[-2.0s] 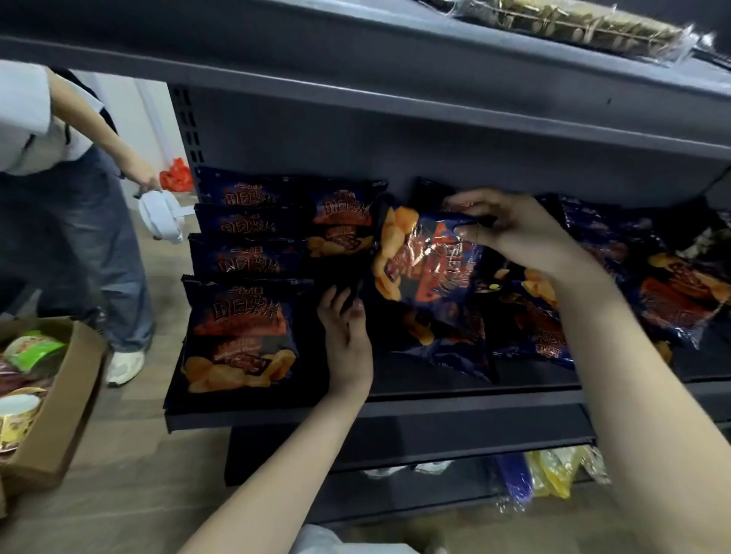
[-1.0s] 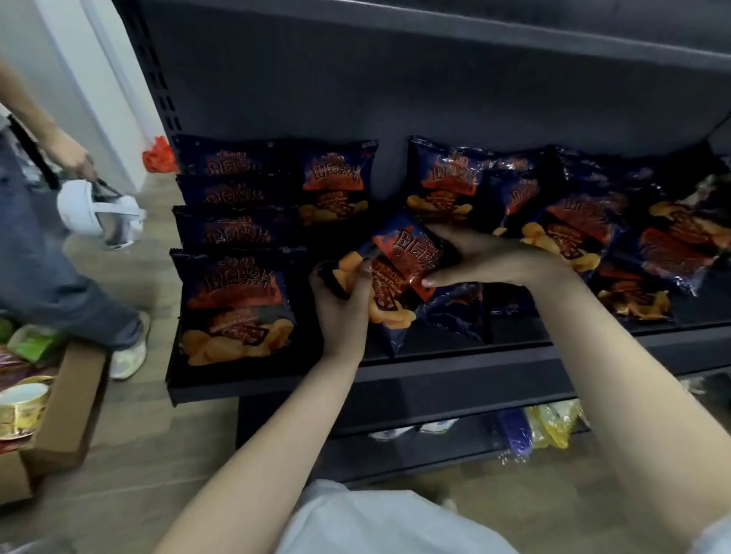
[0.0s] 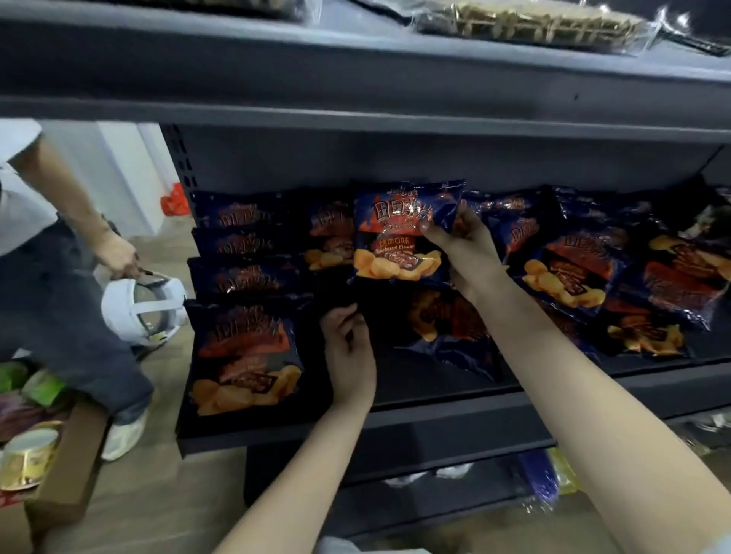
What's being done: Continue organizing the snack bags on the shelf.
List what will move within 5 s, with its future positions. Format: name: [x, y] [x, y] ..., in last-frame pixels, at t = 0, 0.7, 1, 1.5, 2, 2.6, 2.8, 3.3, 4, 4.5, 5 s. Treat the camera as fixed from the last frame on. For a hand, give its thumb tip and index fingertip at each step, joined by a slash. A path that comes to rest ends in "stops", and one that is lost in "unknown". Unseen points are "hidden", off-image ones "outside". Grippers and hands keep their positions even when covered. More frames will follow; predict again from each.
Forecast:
dark blue chip bag: [402, 233] [341, 260] [348, 248] stops
dark blue chip bag: hidden [446, 275] [446, 275] [448, 276] [441, 276] [452, 263] [451, 261] [434, 284] [402, 276] [397, 296] [353, 258]
left hand: [355, 319]/[355, 306] [371, 328]/[381, 319] [381, 329]/[387, 321] [393, 328]/[389, 319] [394, 331]/[390, 322] [396, 332]/[393, 323] [394, 333]/[393, 324] [388, 295]/[395, 276] [394, 255]/[379, 201] [382, 249]/[372, 175] [345, 240]/[317, 213]
right hand: [416, 228]/[430, 212] [370, 236]/[397, 214] [454, 213]/[470, 185] [463, 288]/[457, 253] [453, 291]/[449, 259] [461, 295]/[456, 268] [464, 288]/[455, 259] [471, 319]/[443, 281] [457, 283]/[473, 234] [397, 306]/[409, 274] [386, 276]/[379, 253]

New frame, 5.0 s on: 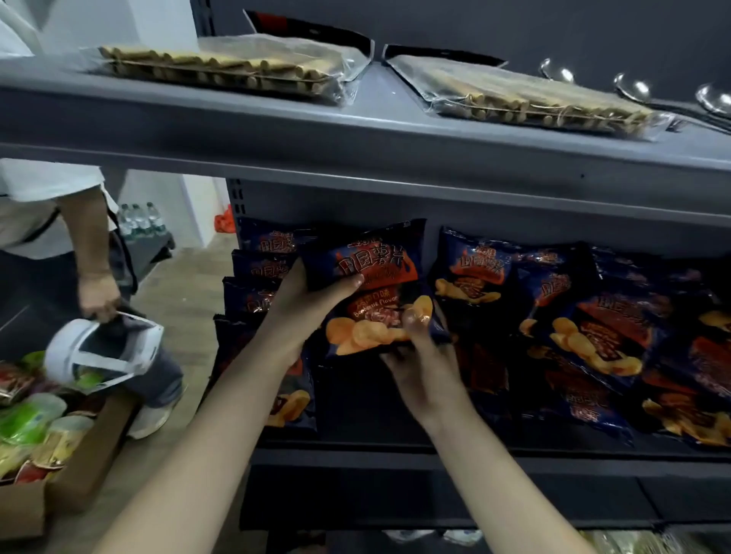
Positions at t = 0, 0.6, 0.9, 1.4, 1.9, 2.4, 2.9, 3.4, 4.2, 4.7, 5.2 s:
dark blue chip bag: [371, 295] [400, 310] [377, 325] [371, 323] [371, 310] stops
dark blue chip bag: [480, 371] [480, 371] [480, 371] [480, 371] [480, 371] [505, 368] [573, 346] [460, 395] [431, 383] [370, 367] [372, 365]
left hand: [366, 277]/[345, 248] [384, 331]/[351, 274] [399, 369]/[379, 313] [398, 379]/[380, 329] [425, 391]/[424, 355] [472, 408]/[466, 367] [506, 327]/[461, 303] [402, 407]/[389, 379] [390, 407]/[382, 364] [372, 434]/[374, 380] [377, 427]/[367, 373]
right hand: [400, 316]/[400, 292] [415, 325]/[428, 290] [395, 340]/[399, 301] [388, 334]/[405, 313] [453, 349]/[453, 316] [475, 407]/[481, 362] [529, 365]/[522, 338] [516, 376]/[498, 325] [432, 385]/[431, 345] [374, 384]/[401, 339] [390, 379]/[415, 337]

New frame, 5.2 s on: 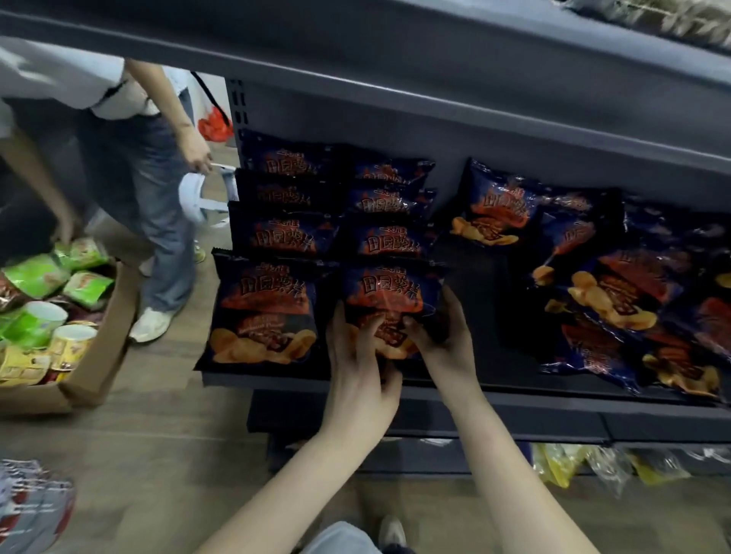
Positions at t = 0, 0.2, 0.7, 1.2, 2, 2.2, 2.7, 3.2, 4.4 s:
dark blue chip bag: [388, 306] [394, 302] [402, 312] [393, 313] stops
dark blue chip bag: [588, 346] [588, 346] [588, 346] [588, 346] [605, 343] [602, 344] [554, 330] [568, 368] [510, 245]
left hand: [389, 363]/[384, 314] [397, 354]/[391, 304] [464, 359]/[451, 310] [580, 351]/[558, 302] [596, 336]/[566, 303] [577, 341]/[551, 292] [498, 328]/[507, 277] [521, 303]/[478, 245] [500, 364]/[479, 308]
right hand: [403, 320]/[432, 280] [405, 320]/[430, 280] [498, 329]/[511, 294] [634, 339]/[647, 310] [607, 360]/[597, 334] [606, 357]/[585, 331] [560, 327]/[564, 288] [551, 339]/[541, 306] [503, 274]/[507, 248]

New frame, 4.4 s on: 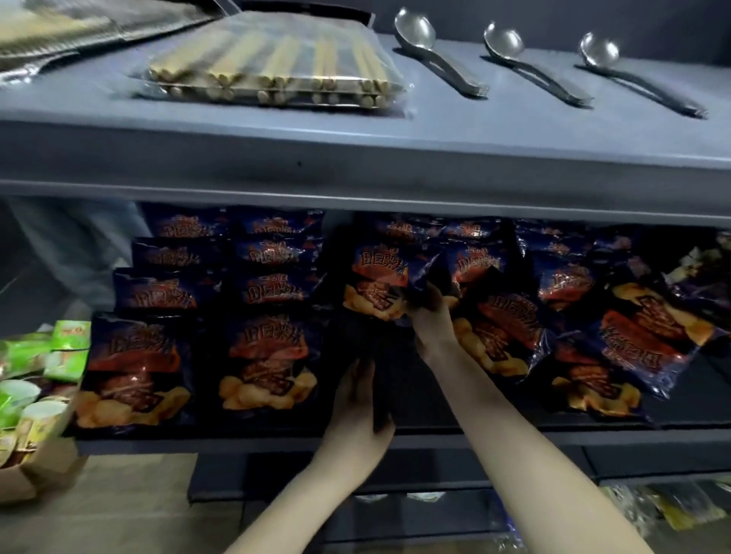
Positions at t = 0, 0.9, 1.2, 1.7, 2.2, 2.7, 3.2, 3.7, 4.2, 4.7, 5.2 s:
dark blue chip bag: [383, 280] [363, 269] [364, 273] [375, 262] stops
dark blue chip bag: [500, 331] [500, 331] [500, 331] [500, 331] [523, 367] [452, 323] [392, 320] [376, 317] [373, 316] [376, 305] [376, 305]
dark blue chip bag: [400, 231] [371, 223] stops
left hand: [392, 403]/[367, 345] [384, 401]/[380, 358] [386, 403]/[383, 361] [454, 363]/[443, 328] [502, 362]/[481, 370] [419, 338]/[408, 323] [383, 381]/[349, 331] [379, 391]/[367, 346] [380, 398]/[381, 360] [396, 413]/[401, 382] [395, 427]/[402, 399]
right hand: [406, 308]/[411, 282] [383, 274]/[409, 255] [391, 273]/[411, 252] [546, 303]/[530, 274] [532, 373]/[542, 319] [481, 329]/[512, 281] [403, 335]/[410, 310] [392, 331]/[406, 317] [396, 329]/[414, 312] [424, 327]/[430, 315] [440, 334]/[438, 319]

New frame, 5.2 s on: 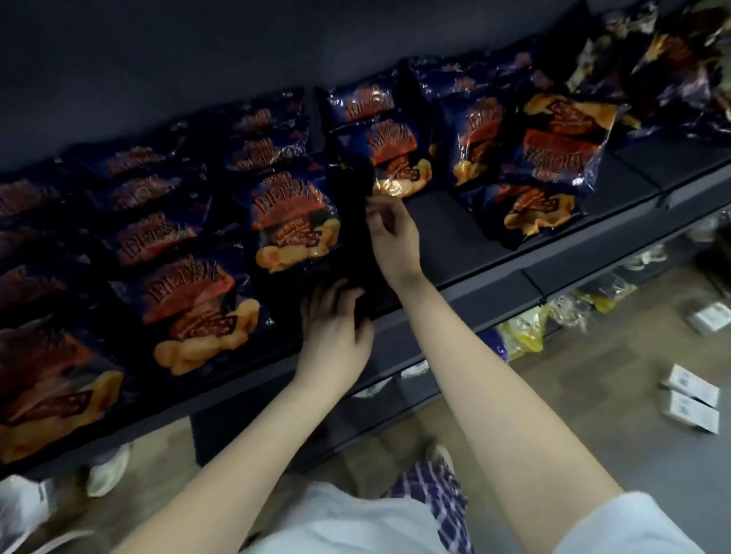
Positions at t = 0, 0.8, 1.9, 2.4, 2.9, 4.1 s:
dark blue chip bag: [394, 157] [389, 156] [314, 229] [314, 251] [311, 251] [309, 256]
left hand: [360, 320]/[358, 293] [400, 171]/[355, 168] [299, 243]/[271, 220] [330, 276]/[257, 249] [336, 284]/[275, 247] [404, 181]/[369, 119]
right hand: [373, 215]/[366, 202] [417, 169]/[409, 145] [337, 230]/[324, 204] [344, 256]/[345, 216] [337, 255]/[351, 209] [418, 177]/[410, 147]

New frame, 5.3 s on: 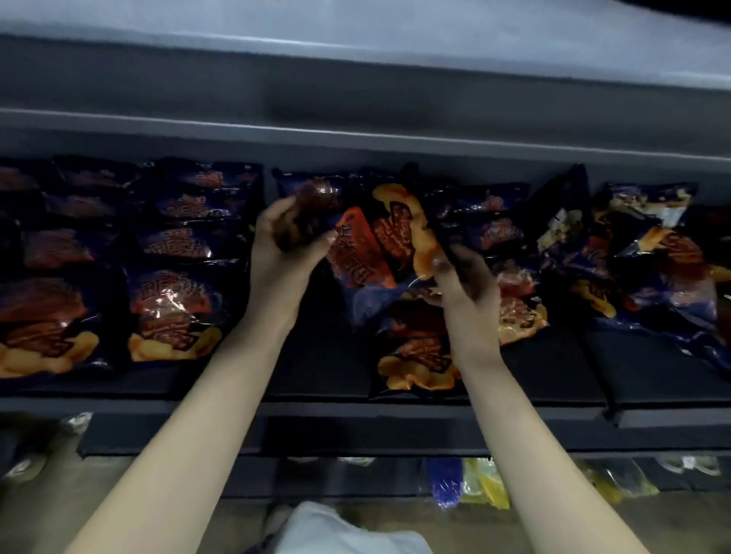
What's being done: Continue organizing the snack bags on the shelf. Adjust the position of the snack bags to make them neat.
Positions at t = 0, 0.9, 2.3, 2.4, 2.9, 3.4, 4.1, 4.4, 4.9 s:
dark blue chip bag: [383, 246] [270, 318] [281, 225] [279, 226] [240, 225] [256, 205] stops
dark blue chip bag: [419, 260] [419, 260] [419, 260] [419, 260] [419, 260] [419, 263] [329, 230] [306, 265] [310, 267]
left hand: [337, 237]/[303, 199] [305, 263]/[324, 225] [294, 250]/[266, 227] [292, 249]/[264, 229] [316, 257]/[298, 209] [393, 275]/[376, 255] [285, 224]/[264, 195] [285, 264]/[255, 216] [301, 281]/[252, 239]
right hand: [431, 253]/[438, 242] [300, 314]/[304, 274] [313, 230]/[331, 228] [314, 228]/[326, 230] [335, 212]/[351, 188] [442, 277]/[458, 249] [334, 239]/[360, 217] [300, 270]/[314, 250] [307, 280]/[309, 259]

